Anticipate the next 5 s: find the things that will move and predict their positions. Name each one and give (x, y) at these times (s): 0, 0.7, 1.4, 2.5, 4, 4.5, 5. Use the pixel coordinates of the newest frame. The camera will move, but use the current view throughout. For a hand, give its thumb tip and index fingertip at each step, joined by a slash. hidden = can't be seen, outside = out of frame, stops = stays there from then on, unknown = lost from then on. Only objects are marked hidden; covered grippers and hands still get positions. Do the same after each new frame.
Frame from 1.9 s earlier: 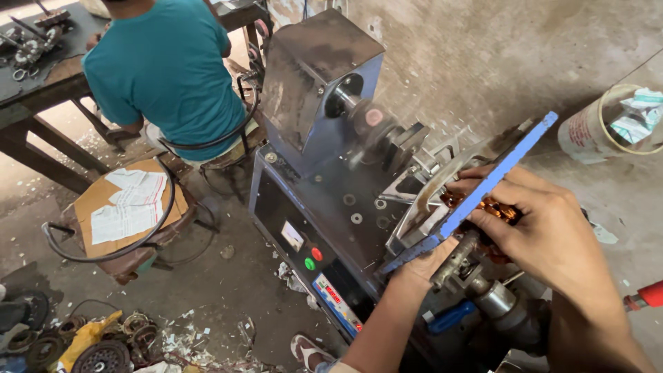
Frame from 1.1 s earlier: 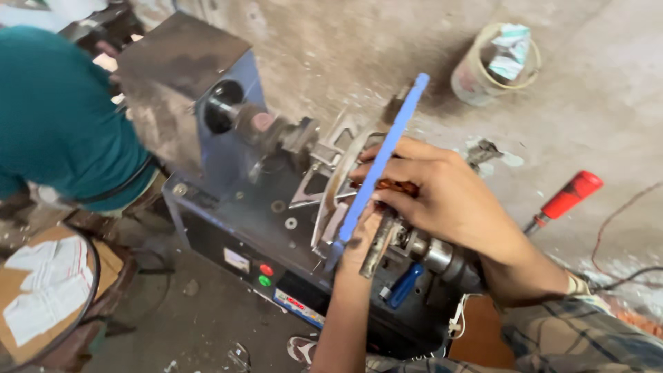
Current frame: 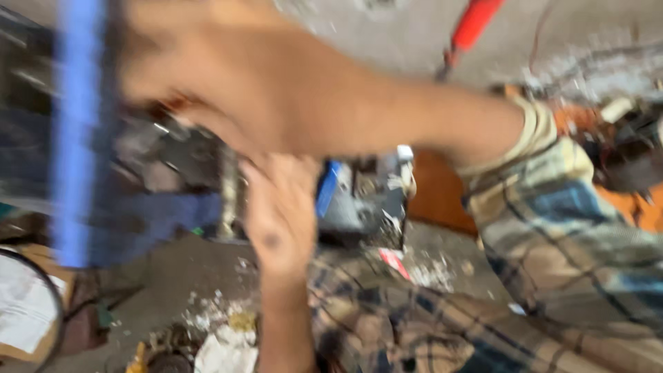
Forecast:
copper-wound motor stator: (171, 106) hidden hidden (241, 56) (226, 68) (228, 59) (229, 50)
crumpled white and teal packet: hidden hidden outside (325, 273) (325, 333) (333, 366) (320, 330)
left hand: (254, 188)/(263, 144) outside outside (311, 273)/(317, 254) (350, 319)/(344, 309) (362, 356)/(340, 319) (355, 332)/(304, 300)
right hand: (177, 109)/(160, 106) (198, 135)/(150, 110) (202, 132)/(152, 110) (221, 51)/(187, 29) (188, 71)/(116, 36) unknown

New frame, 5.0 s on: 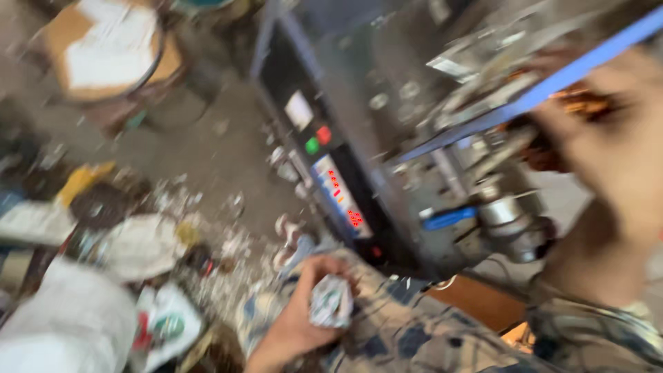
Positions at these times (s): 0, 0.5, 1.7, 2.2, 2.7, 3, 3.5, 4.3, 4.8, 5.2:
copper-wound motor stator: (570, 119) (542, 121) hidden (536, 122) (535, 120) (542, 112) (495, 110) (523, 116) (543, 118) (546, 116)
crumpled white and teal packet: (330, 300) (311, 276) (160, 120) (125, 78) (117, 81) (101, 92) outside outside stops
left hand: (346, 330)/(337, 272) (330, 287)/(315, 252) (164, 124)/(158, 107) (125, 71)/(127, 64) (107, 72)/(98, 71) (93, 73)/(66, 76) outside outside outside outside
right hand: (536, 97)/(546, 55) (523, 107)/(530, 66) unknown

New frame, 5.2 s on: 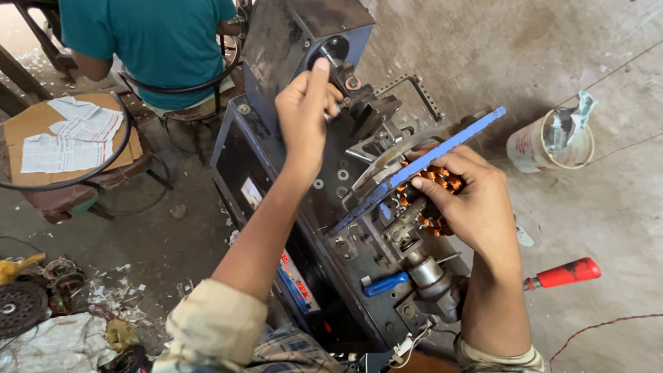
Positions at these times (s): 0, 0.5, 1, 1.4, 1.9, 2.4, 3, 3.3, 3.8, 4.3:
copper-wound motor stator: (433, 195) (433, 197) (430, 202) (429, 209) (432, 232) (451, 214) (443, 198) stops
left hand: (321, 69)/(329, 98) (415, 226)/(391, 182) (428, 222)/(403, 178) (416, 230)/(410, 187) (412, 244)/(418, 189) (437, 199)/(451, 174) (404, 183)/(413, 164) (410, 178)/(416, 163) (410, 172)/(409, 163) (395, 200)/(416, 161)
right hand: (415, 182)/(417, 154) (416, 182)/(416, 153) (422, 197)/(441, 157) (422, 209)/(443, 169) (443, 213)/(446, 201) (457, 191)/(460, 176) (437, 175)/(441, 161) (437, 173)/(441, 159) (438, 170)/(442, 157) (433, 165)/(444, 152)

